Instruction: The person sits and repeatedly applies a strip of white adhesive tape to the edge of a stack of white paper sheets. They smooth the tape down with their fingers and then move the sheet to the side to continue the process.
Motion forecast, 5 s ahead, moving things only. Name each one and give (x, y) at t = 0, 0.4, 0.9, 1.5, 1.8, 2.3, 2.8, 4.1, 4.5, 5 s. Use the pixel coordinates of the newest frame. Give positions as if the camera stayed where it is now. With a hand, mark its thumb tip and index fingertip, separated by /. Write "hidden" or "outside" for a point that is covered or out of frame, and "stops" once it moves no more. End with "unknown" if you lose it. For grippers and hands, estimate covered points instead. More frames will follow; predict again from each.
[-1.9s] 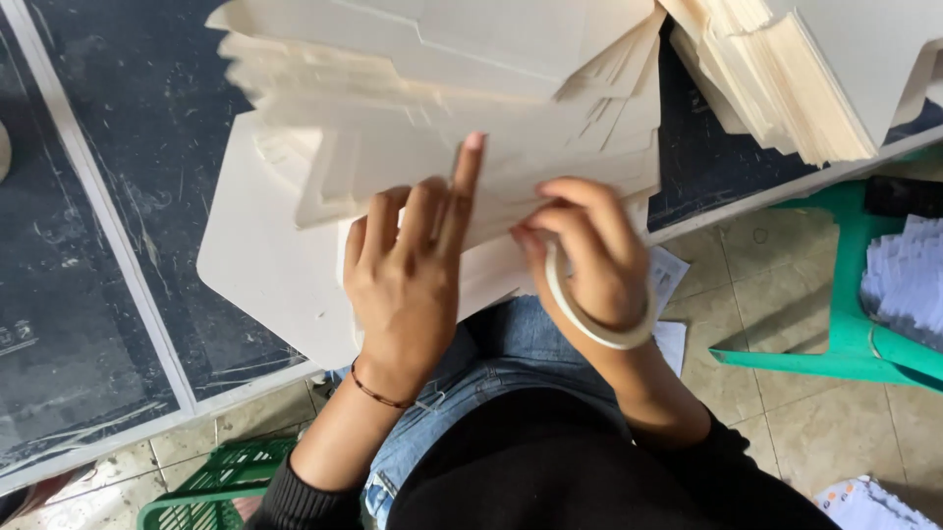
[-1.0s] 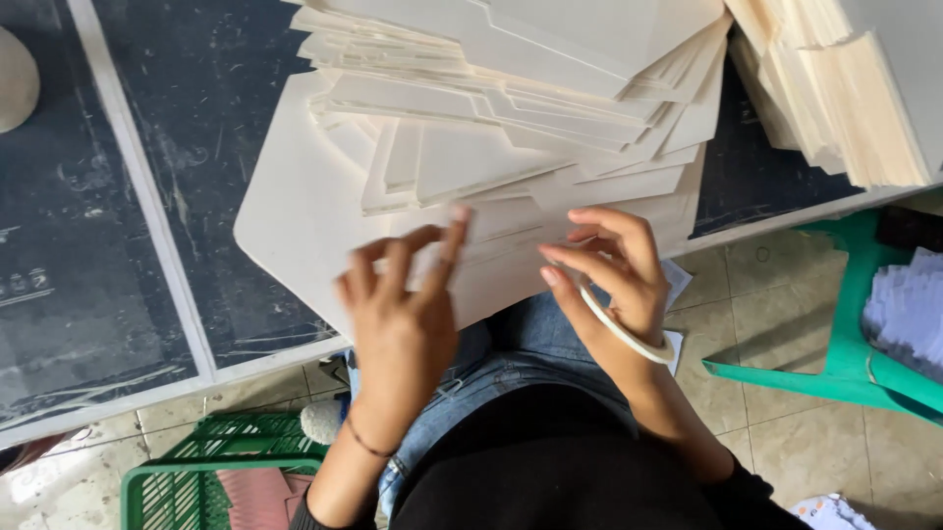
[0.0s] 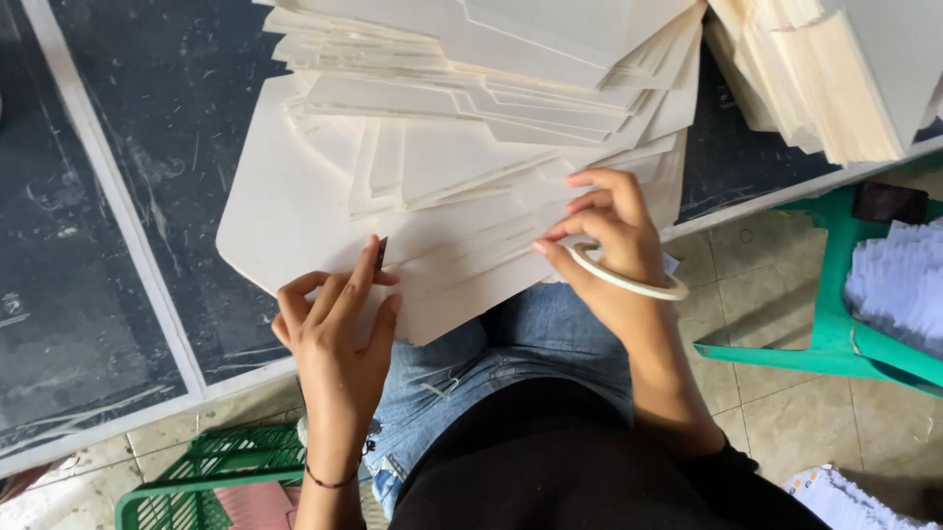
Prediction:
roll of white tape: (626, 272) (635, 279) (638, 314) (655, 353) (601, 345) (541, 346) (512, 355) (633, 282) (622, 317) (585, 338)
small dark blade: (380, 255) hidden hidden hidden (400, 290) (379, 284) (358, 278) hidden hidden (404, 266)
left hand: (393, 297)/(371, 241) (477, 308)/(498, 254) (509, 300)/(535, 241) (513, 297)/(532, 246) (462, 344)/(387, 284) (404, 329)/(349, 290) (401, 327)/(338, 268) (470, 261)/(499, 217) (510, 275)/(530, 222) (408, 298)/(398, 249)
right hand: (539, 243)/(553, 238) (542, 249)/(559, 243) (565, 254)/(575, 257) (577, 298)/(581, 295) (508, 301)/(519, 288) (453, 316)/(458, 308) (417, 322)/(421, 316) (558, 227)/(562, 228) (559, 260)/(560, 266) (500, 289)/(488, 284)

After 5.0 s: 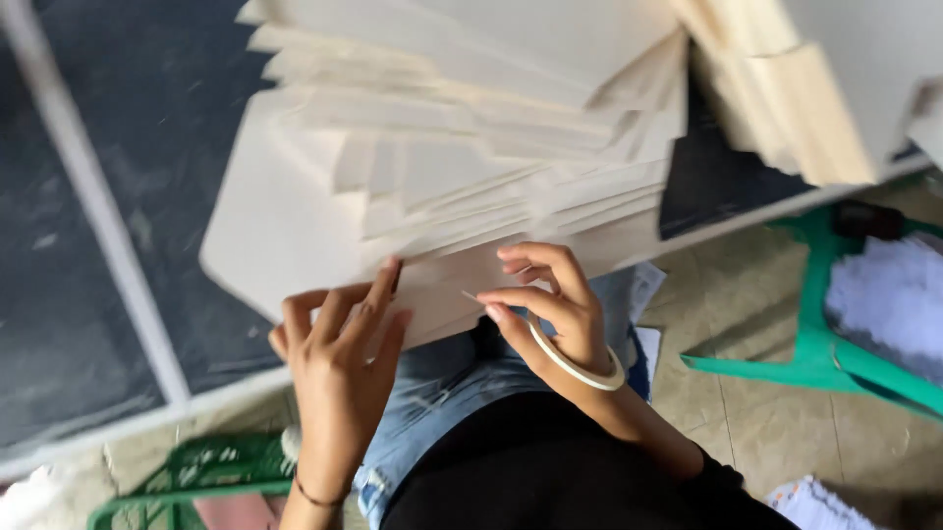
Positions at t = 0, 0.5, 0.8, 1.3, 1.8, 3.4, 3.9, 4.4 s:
roll of white tape: (576, 352) (499, 364) (547, 360) (608, 323) (609, 308) (610, 287) stops
small dark blade: (396, 277) (366, 292) (366, 290) hidden hidden (491, 226) hidden hidden
left hand: (400, 309)/(391, 259) (374, 333)/(361, 279) (390, 334)/(359, 276) (461, 301)/(453, 247) (453, 234)/(496, 181) (488, 255)/(487, 214) unknown
right hand: (493, 301)/(481, 297) (403, 335)/(413, 335) (447, 327)/(443, 299) (526, 275)/(548, 281) (543, 251)/(527, 248) (541, 223)/(544, 223) (552, 225)/(544, 222) (555, 227)/(547, 227)

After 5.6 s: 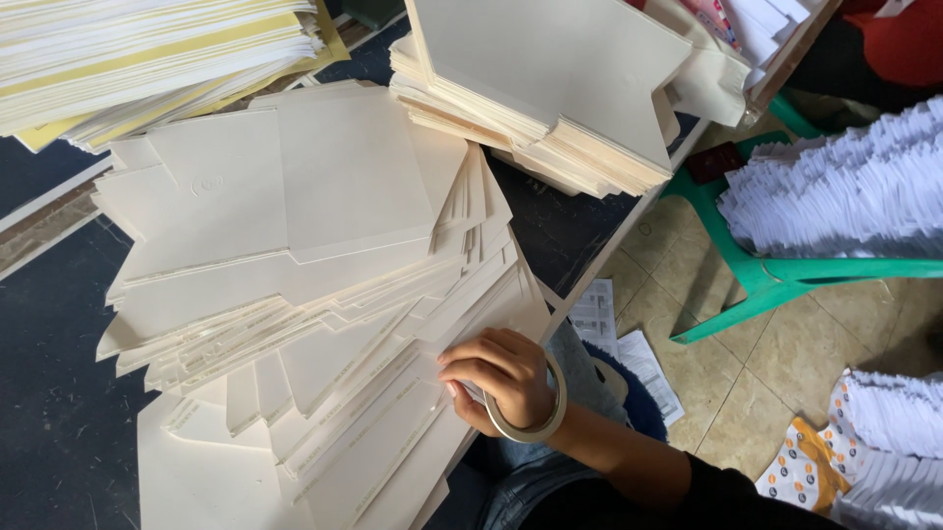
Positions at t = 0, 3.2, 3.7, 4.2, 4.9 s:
roll of white tape: (525, 395) (523, 390) (518, 391) (559, 395) (550, 356)
fanned stack of white paper sheets: (317, 294) (317, 294) (317, 294) (317, 294) (339, 269)
right hand: (446, 378)/(442, 374) (448, 370)/(443, 368) (441, 373)/(435, 367) (441, 384)/(449, 383) (430, 355)/(441, 350)

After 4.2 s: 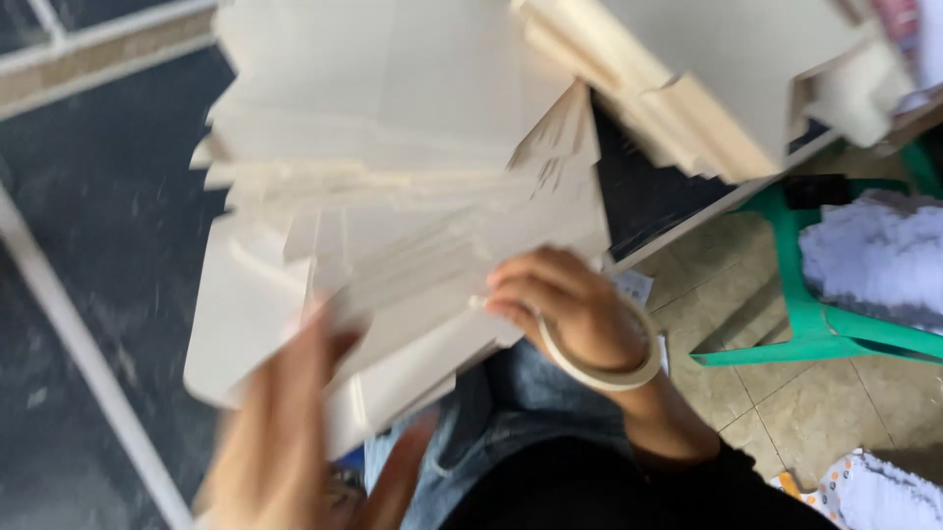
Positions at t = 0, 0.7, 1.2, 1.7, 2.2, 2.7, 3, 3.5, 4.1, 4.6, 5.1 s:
roll of white tape: (600, 343) (602, 307) (577, 320) (575, 345) (591, 385) (538, 405) (499, 422) (553, 399) (611, 369) (580, 344) (605, 316)
fanned stack of white paper sheets: (405, 191) (428, 164) (432, 193) (432, 193) (432, 193) (432, 193) (432, 193) (432, 193) (432, 193) (432, 193) (429, 168)
small dark blade: hidden (437, 222) hidden hidden hidden (342, 361) (337, 374) (350, 383) (461, 321) (443, 264) (420, 191)
right hand: (492, 296)/(498, 298) (488, 268)/(501, 267) (496, 277)/(492, 279) (497, 289)/(498, 292) (505, 337)/(508, 328) (448, 394)/(450, 389) (403, 413)/(411, 415) (451, 391)/(452, 368) (512, 328)/(530, 329) (495, 309)/(494, 294) (512, 249)/(511, 251)

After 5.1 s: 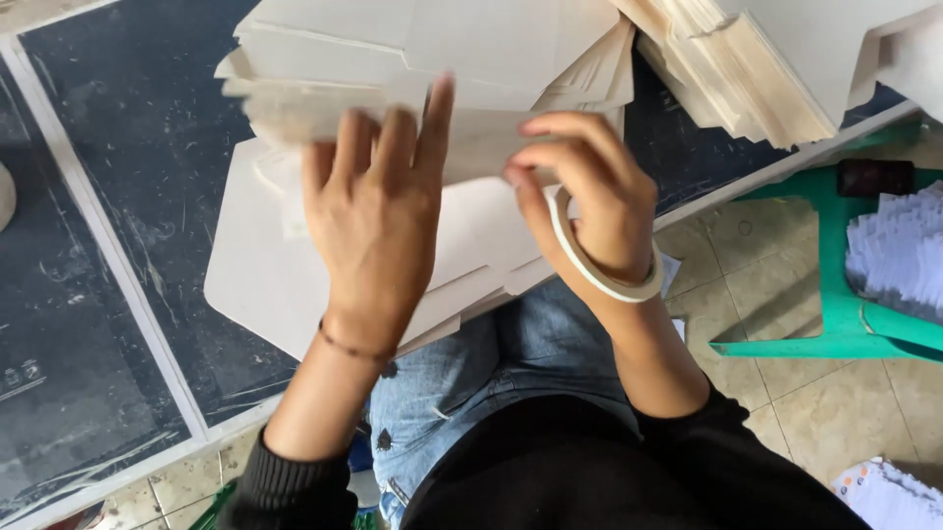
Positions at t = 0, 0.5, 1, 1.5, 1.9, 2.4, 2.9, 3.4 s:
roll of white tape: (606, 247) (561, 276) (500, 327) (459, 343) (570, 277) (563, 284) (583, 295) (580, 312)
fanned stack of white paper sheets: (442, 88) (433, 117) stops
small dark blade: (427, 103) (382, 190) (348, 256) (340, 273) (335, 275) hidden hidden hidden
left hand: (398, 140)/(441, 101) (429, 268)/(453, 225) (343, 300)/(342, 244) (354, 317)/(323, 259) (354, 314)/(320, 259) (372, 336)/(399, 291) (449, 306)/(472, 254) (440, 316)/(469, 270)
right hand: (516, 173)/(515, 173) (486, 223)/(488, 222) (417, 295)/(417, 290) (369, 325)/(372, 315) (472, 257)/(486, 251) (478, 257)/(497, 255) (497, 259)/(506, 258) (507, 263)/(512, 260)

